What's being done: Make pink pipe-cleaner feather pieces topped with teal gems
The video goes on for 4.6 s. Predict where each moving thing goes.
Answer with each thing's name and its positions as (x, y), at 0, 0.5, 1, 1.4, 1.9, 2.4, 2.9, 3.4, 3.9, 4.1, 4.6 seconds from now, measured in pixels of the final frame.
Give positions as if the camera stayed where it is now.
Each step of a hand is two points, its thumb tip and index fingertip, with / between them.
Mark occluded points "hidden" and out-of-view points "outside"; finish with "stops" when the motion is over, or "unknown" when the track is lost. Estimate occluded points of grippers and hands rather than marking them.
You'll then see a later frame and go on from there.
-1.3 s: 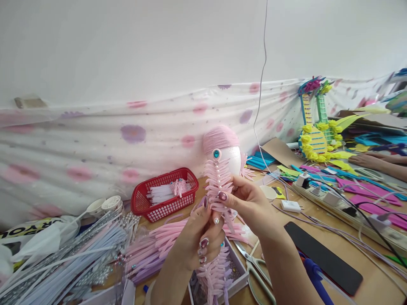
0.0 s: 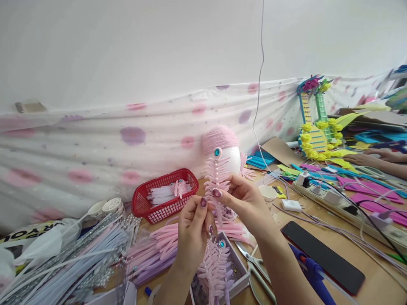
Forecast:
pink pipe-cleaner feather with teal gem: (218, 181) (214, 181) (195, 191) (197, 191) (192, 206) (198, 213) (198, 212) (200, 210) (203, 207) (204, 207) (209, 202)
left hand: (204, 200)/(210, 213) (202, 197)/(206, 208) (185, 192)/(190, 202) (189, 195)/(194, 209) (184, 193)/(186, 201) (190, 193)/(192, 202) (189, 192)/(194, 197) (190, 191)/(192, 201) (192, 190)/(197, 196) (198, 193)/(197, 198) (191, 191)/(197, 197)
right hand: (212, 194)/(216, 190) (212, 189)/(212, 192) (197, 208)/(201, 206) (198, 192)/(200, 199) (194, 196)/(195, 199) (200, 191)/(200, 196) (199, 191)/(199, 196) (200, 190)/(201, 194) (204, 186)/(205, 192) (204, 186)/(203, 192) (212, 178)/(212, 188)

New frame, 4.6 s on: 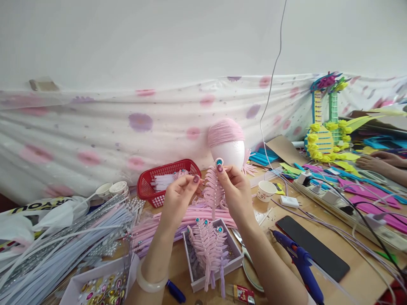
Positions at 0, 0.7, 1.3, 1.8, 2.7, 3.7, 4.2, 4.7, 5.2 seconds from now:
pink pipe-cleaner feather with teal gem: (214, 188) (220, 184) (222, 182) (222, 183) (227, 181) (230, 180) (234, 181) (234, 180) (207, 190)
left hand: (198, 177)/(202, 183) (214, 191)/(211, 206) (213, 191)/(214, 195) (215, 184)/(213, 197) (221, 188)/(218, 192) (225, 192)/(225, 198) (228, 194)/(224, 194) (229, 195)/(226, 198) (207, 180)/(206, 173)
right hand: (218, 167)/(217, 176) (228, 166)/(224, 174) (230, 166)/(225, 173) (228, 169)/(226, 173) (237, 166)/(232, 172) (245, 163)/(239, 172) (250, 161)/(242, 171) (251, 161)/(242, 172) (215, 172)/(209, 186)

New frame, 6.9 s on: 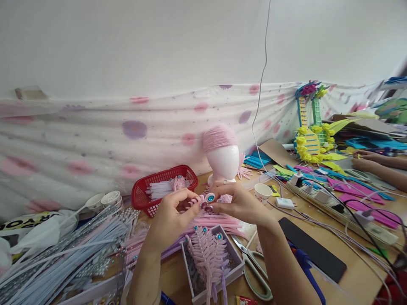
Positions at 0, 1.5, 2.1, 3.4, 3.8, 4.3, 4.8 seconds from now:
pink pipe-cleaner feather with teal gem: (202, 208) (201, 207) (202, 211) (201, 200) (202, 201) (202, 201) (202, 205)
left hand: (202, 202)/(201, 204) (204, 199)/(200, 201) (206, 206)/(202, 208) (204, 191)/(202, 191) (203, 193)/(202, 191) (203, 191)/(202, 190) (204, 196)/(205, 198)
right hand: (207, 206)/(209, 208) (210, 197)/(209, 199) (213, 207)/(209, 207) (207, 193)/(208, 193) (209, 189)/(209, 196) (211, 189)/(210, 195) (208, 199)/(212, 204)

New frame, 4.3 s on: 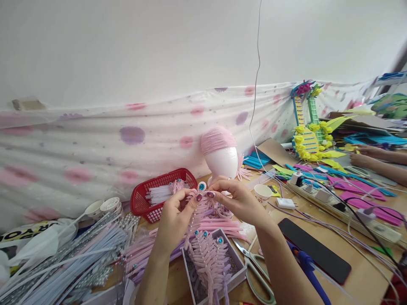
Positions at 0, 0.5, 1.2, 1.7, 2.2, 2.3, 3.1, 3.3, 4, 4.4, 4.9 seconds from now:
pink pipe-cleaner feather with teal gem: (200, 206) (201, 210) (199, 204) (203, 211) (198, 208) (198, 208) (200, 207) (199, 201) (199, 203) (195, 198) (196, 199)
left hand: (201, 195)/(200, 194) (202, 201)/(204, 203) (198, 193)/(197, 198) (203, 203)/(201, 206) (200, 195)/(197, 204) (199, 195)/(196, 203) (201, 200)/(200, 200) (203, 206)/(198, 200) (202, 205)/(198, 202) (204, 198)/(198, 189) (204, 198)/(200, 193)
right hand: (209, 193)/(208, 200) (205, 204)/(210, 209) (201, 189)/(203, 195) (206, 205)/(208, 205) (202, 194)/(205, 199) (203, 195)/(204, 199) (202, 205)/(207, 205) (202, 201)/(206, 200) (205, 203)/(208, 206) (202, 191)/(203, 193) (208, 197)/(203, 198)

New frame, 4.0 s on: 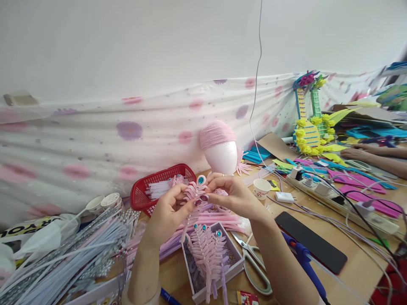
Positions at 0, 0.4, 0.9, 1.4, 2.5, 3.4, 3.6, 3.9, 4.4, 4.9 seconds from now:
pink pipe-cleaner feather with teal gem: (196, 197) (192, 192) (193, 193) (190, 190) stops
left hand: (200, 200)/(196, 196) (201, 192)/(195, 183) (201, 193)/(198, 188) (196, 190)/(192, 185) (190, 187)/(188, 187) (191, 189)/(192, 187) (191, 189)/(189, 190) (191, 189)/(188, 189) (188, 188)/(187, 187) (194, 190)/(188, 189)
right hand: (202, 197)/(206, 200) (199, 185)/(200, 188) (205, 191)/(200, 192) (201, 185)/(195, 189) (201, 192)/(197, 195) (202, 192)/(197, 193) (204, 190)/(200, 191) (206, 189)/(200, 191) (207, 188)/(201, 191) (204, 191)/(195, 196)

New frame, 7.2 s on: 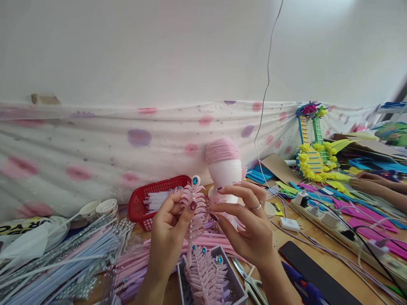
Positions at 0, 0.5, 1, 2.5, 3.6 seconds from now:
left hand: (195, 201)/(191, 200) (198, 203)/(194, 197) (200, 216)/(194, 195) (205, 212)/(196, 199) (201, 205)/(190, 198)
right hand: (219, 209)/(211, 213) (209, 214)/(206, 215) (210, 210)/(208, 213) (213, 207)/(206, 211) (213, 204)/(210, 208)

